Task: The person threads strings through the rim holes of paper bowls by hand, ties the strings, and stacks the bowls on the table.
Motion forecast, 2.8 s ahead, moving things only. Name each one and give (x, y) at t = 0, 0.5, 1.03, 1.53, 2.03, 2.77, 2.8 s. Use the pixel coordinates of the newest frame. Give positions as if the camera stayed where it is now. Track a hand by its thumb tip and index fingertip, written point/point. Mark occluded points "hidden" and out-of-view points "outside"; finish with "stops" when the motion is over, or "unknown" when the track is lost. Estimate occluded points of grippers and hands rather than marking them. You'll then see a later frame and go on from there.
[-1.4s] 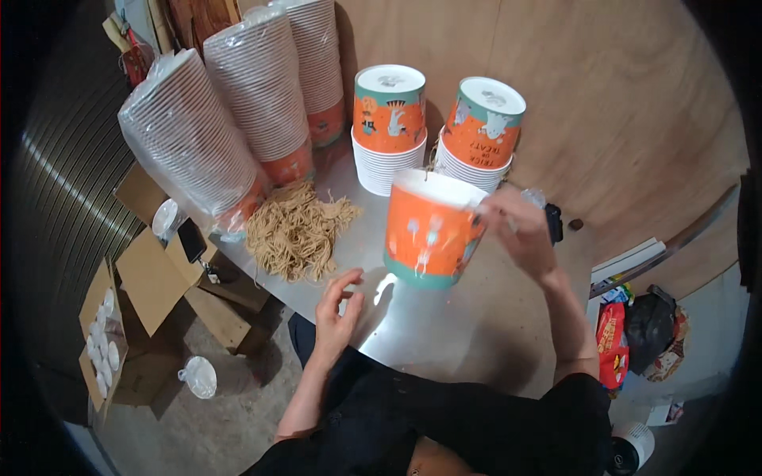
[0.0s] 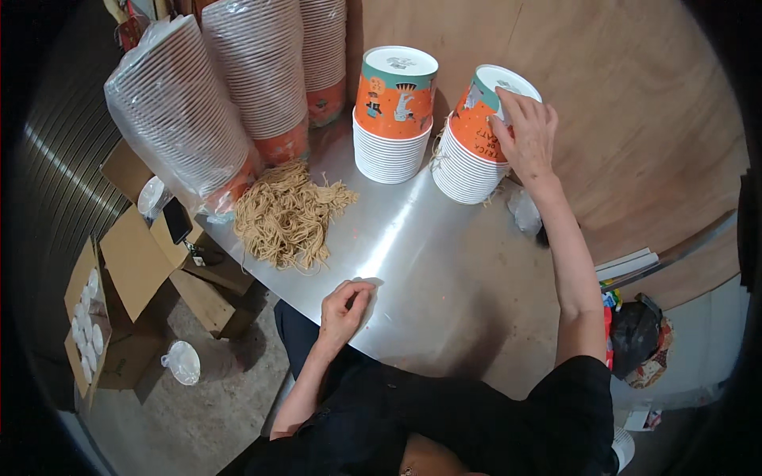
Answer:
orange and teal paper bowl: (492, 117) (476, 128) stops
orange and teal paper bowl: (395, 94) (395, 93) (391, 85) (398, 93) (403, 68) (557, 72) (554, 79)
orange and teal paper bowl: hidden hidden (389, 142) (389, 142) (395, 124) (415, 79) (411, 79)
left hand: (367, 293)/(370, 288) (367, 290)/(372, 285) (368, 290)/(372, 284) (400, 207)/(396, 166) (397, 187)/(395, 150) (419, 145)/(419, 99) (415, 138)/(410, 91)
right hand: (497, 120)/(500, 89) (426, 82)/(425, 71) (422, 69)/(424, 60) (434, 70)/(433, 65) (449, 48)/(446, 43) (622, 134)/(619, 119) (620, 144)/(617, 128)

